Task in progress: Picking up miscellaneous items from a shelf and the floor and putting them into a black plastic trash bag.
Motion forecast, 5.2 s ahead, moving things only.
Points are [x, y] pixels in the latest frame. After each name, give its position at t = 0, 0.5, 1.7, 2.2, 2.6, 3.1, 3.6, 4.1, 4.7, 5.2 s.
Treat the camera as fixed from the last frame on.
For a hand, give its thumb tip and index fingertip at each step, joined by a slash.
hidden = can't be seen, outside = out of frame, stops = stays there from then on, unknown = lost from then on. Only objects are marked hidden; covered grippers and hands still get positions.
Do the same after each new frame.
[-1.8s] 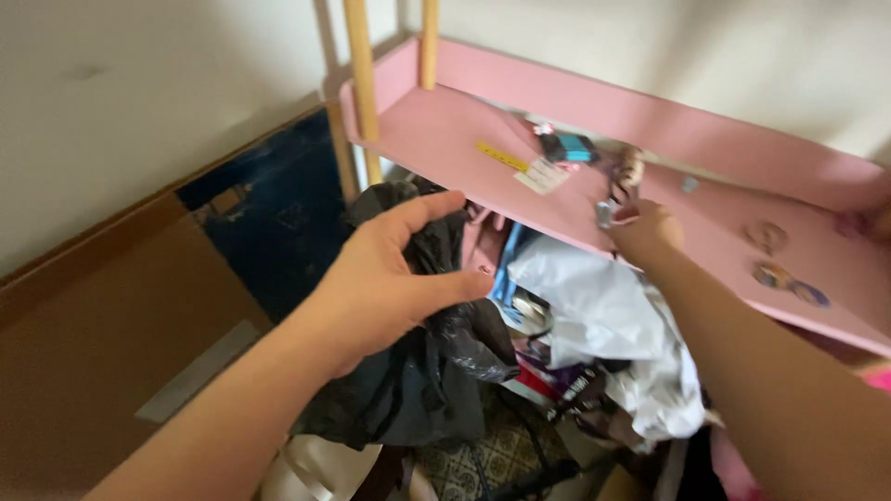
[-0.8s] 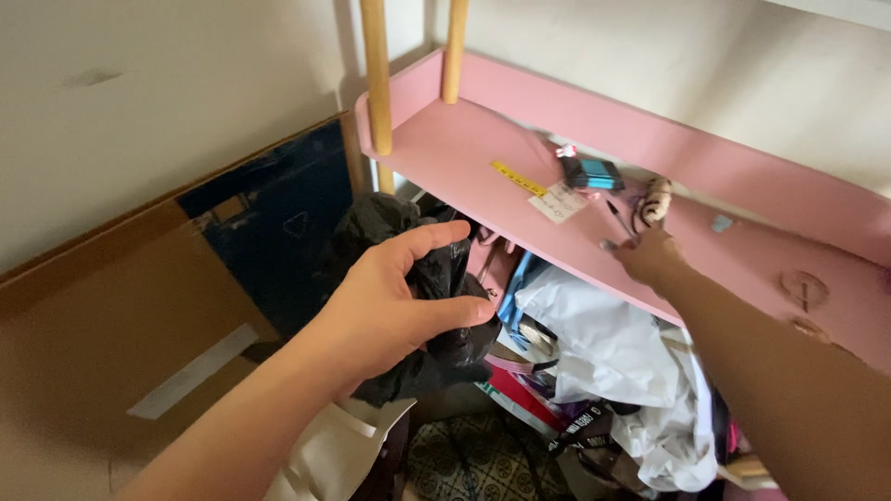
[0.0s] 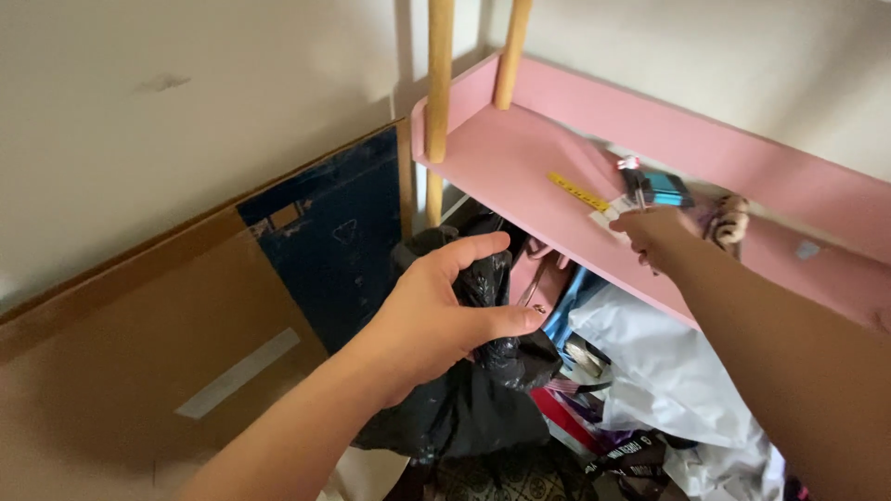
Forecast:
black plastic trash bag: [471, 362] [460, 314] [476, 358] [466, 360] [454, 331] [461, 326] [478, 365] [472, 377] [491, 343] [533, 344]
ballpoint pen with black cap: [639, 191] [628, 185] [749, 98] [647, 194] [638, 191] [654, 190] [662, 195] [679, 185] [656, 209] [629, 237]
yellow printed strip: [578, 192] [592, 199] [731, 108] [638, 195] [634, 201] [651, 200] [662, 200] [672, 190] [687, 219] [694, 179]
black and teal pouch: [660, 188] [660, 188] [655, 174] [637, 254] [649, 268] [664, 261] [666, 264] [664, 273] [682, 338] [640, 336]
white packet with writing: [614, 214] [614, 214] [614, 214] [614, 214] [614, 214] [614, 214] [614, 214] [634, 216] [610, 246] [669, 197]
left hand: [533, 324]/[508, 250] [519, 339]/[492, 265] [506, 331]/[479, 271] [500, 330]/[478, 272] [501, 335]/[478, 273] [509, 336]/[487, 272] [521, 344]/[501, 277] [516, 328]/[504, 291] [540, 269]/[536, 279] [559, 295]/[547, 249]
right hand: [611, 224]/[622, 230] [606, 220]/[620, 220] [702, 144]/[701, 152] [618, 223]/[629, 230] [615, 243]/[648, 240] [616, 237]/[646, 235] [622, 235]/[646, 234] [639, 237]/[657, 230] [599, 275]/[593, 298] [593, 280]/[603, 294]

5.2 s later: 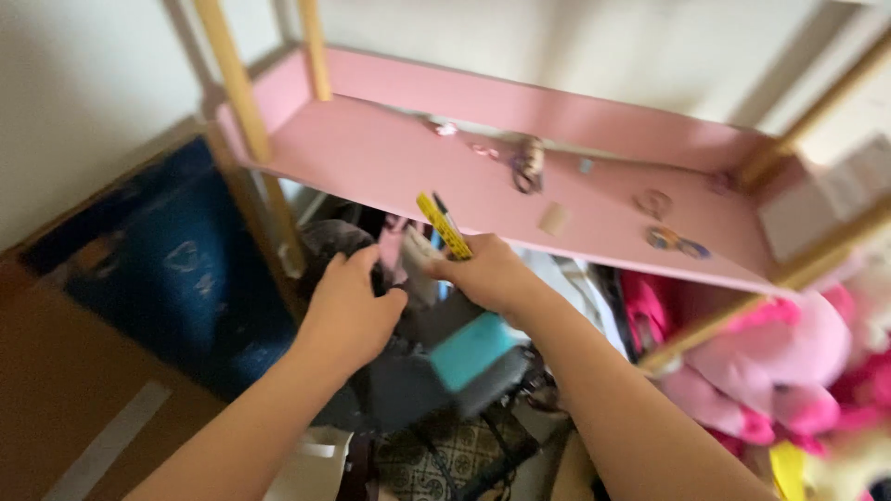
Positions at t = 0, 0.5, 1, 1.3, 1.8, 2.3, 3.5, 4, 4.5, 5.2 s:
black plastic trash bag: [397, 355] [498, 313] [551, 413] [623, 400] [707, 384] [712, 391] [714, 385] [718, 385] [712, 382] [714, 376]
ballpoint pen with black cap: [447, 216] hidden hidden hidden hidden hidden outside hidden hidden outside
yellow printed strip: [441, 225] [670, 430] outside outside outside outside outside outside outside outside
black and teal pouch: [471, 354] [594, 426] outside outside outside [849, 495] [890, 432] stops
white packet with writing: [422, 255] [614, 390] outside outside outside outside outside stops
left hand: [404, 295]/[377, 251] [552, 313]/[531, 313] [640, 377]/[592, 402] [692, 378]/[650, 396] [722, 369]/[691, 393] [736, 371]/[697, 389] [730, 376]/[695, 396] [740, 377]/[705, 395] [733, 374]/[704, 393] [729, 376]/[696, 392]
right hand: [429, 270]/[444, 278] [623, 419]/[609, 428] outside outside outside outside outside outside outside outside

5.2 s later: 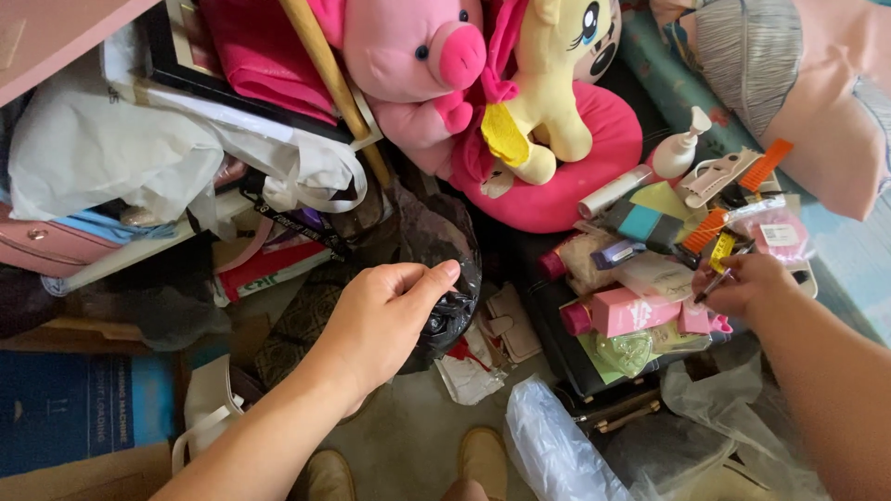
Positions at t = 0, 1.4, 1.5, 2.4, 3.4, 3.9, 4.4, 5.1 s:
black plastic trash bag: [439, 278] [368, 499] [354, 443] outside outside outside outside outside
left hand: [451, 266]/[435, 319] outside/[315, 471] outside/[198, 488] outside outside unknown
right hand: [720, 262]/[705, 263] [567, 265]/[550, 270] [458, 303]/[438, 304] outside outside outside outside outside

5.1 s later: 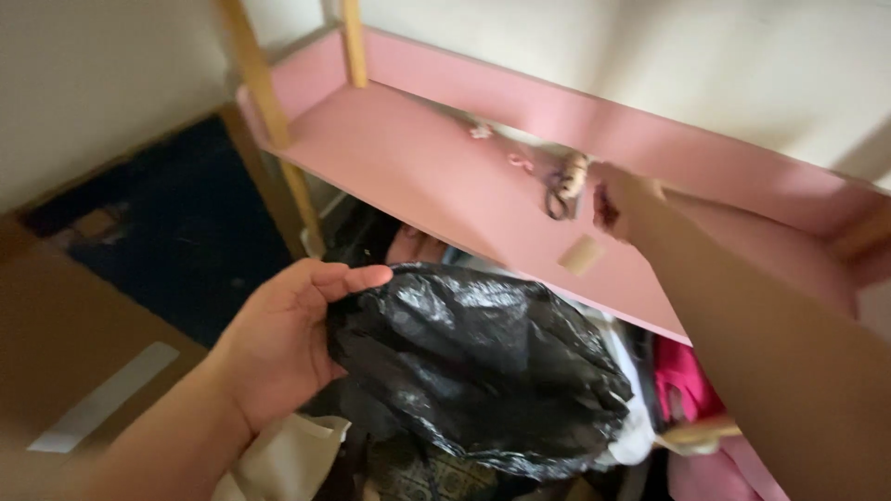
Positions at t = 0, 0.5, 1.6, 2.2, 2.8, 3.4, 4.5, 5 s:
black plastic trash bag: [480, 369] [456, 367] [448, 342] [427, 329] [438, 343] [415, 325] [454, 321] [588, 388]
small beige plush keychain with black loop: [571, 178] [571, 178] [608, 191] [639, 163] [591, 178] [627, 142] [838, 180] outside
small pink curved clip: [521, 163] [554, 176] hidden hidden hidden hidden hidden hidden
purple trinket in clear wrapper: hidden hidden [579, 184] [579, 184] [579, 184] [586, 177] [791, 228] outside
left hand: [333, 266]/[387, 277] [332, 272]/[389, 271] [345, 266]/[397, 275] [317, 258]/[370, 268] [318, 275]/[373, 283] [324, 269]/[376, 279] [420, 247]/[464, 260] [630, 329]/[655, 369]
right hand: [597, 166]/[605, 180] [575, 186]/[592, 193] [633, 198]/[643, 209] [678, 161]/[669, 166] [598, 198]/[620, 186] [631, 181]/[649, 180] [784, 203]/[784, 195] outside

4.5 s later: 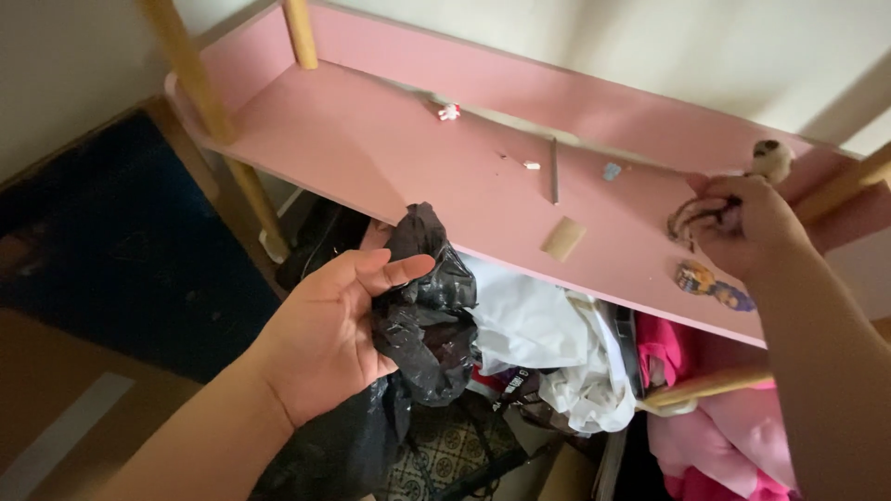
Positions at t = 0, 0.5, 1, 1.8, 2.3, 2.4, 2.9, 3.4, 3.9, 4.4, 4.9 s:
black plastic trash bag: [418, 327] [553, 381] outside outside outside outside outside [806, 426] [552, 380] [480, 418] [452, 332]
small beige plush keychain with black loop: [763, 170] outside outside outside outside outside outside stops
purple trinket in clear wrapper: [727, 216] outside hidden hidden hidden outside outside stops
left hand: [376, 253]/[424, 263] [589, 319]/[613, 356] outside outside outside outside outside outside/[867, 335] [571, 279]/[564, 239] [432, 340]/[466, 312] [419, 301]/[452, 278]
right hand: [711, 188]/[711, 181] outside outside outside outside outside outside [814, 451]/[826, 384] [647, 398]/[617, 376] [673, 215]/[681, 198] [693, 169]/[707, 173]

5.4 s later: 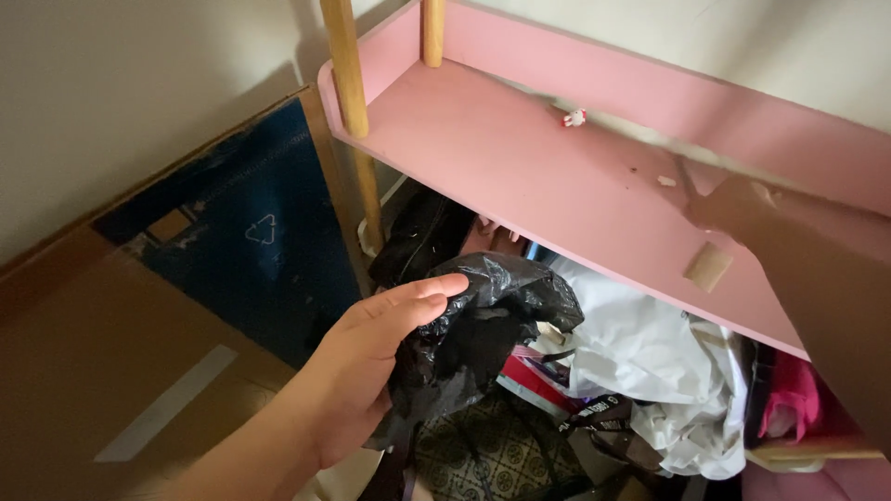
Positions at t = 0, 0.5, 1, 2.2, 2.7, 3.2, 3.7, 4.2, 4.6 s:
black plastic trash bag: [473, 334] [575, 382] outside outside outside outside outside outside outside
thin metal nail file: [685, 178] outside outside outside hidden hidden hidden hidden hidden
left hand: [437, 296]/[469, 287] [586, 397]/[620, 405] outside outside outside outside outside outside outside
right hand: [706, 178]/[705, 191] outside/[880, 431] outside outside outside outside outside outside outside

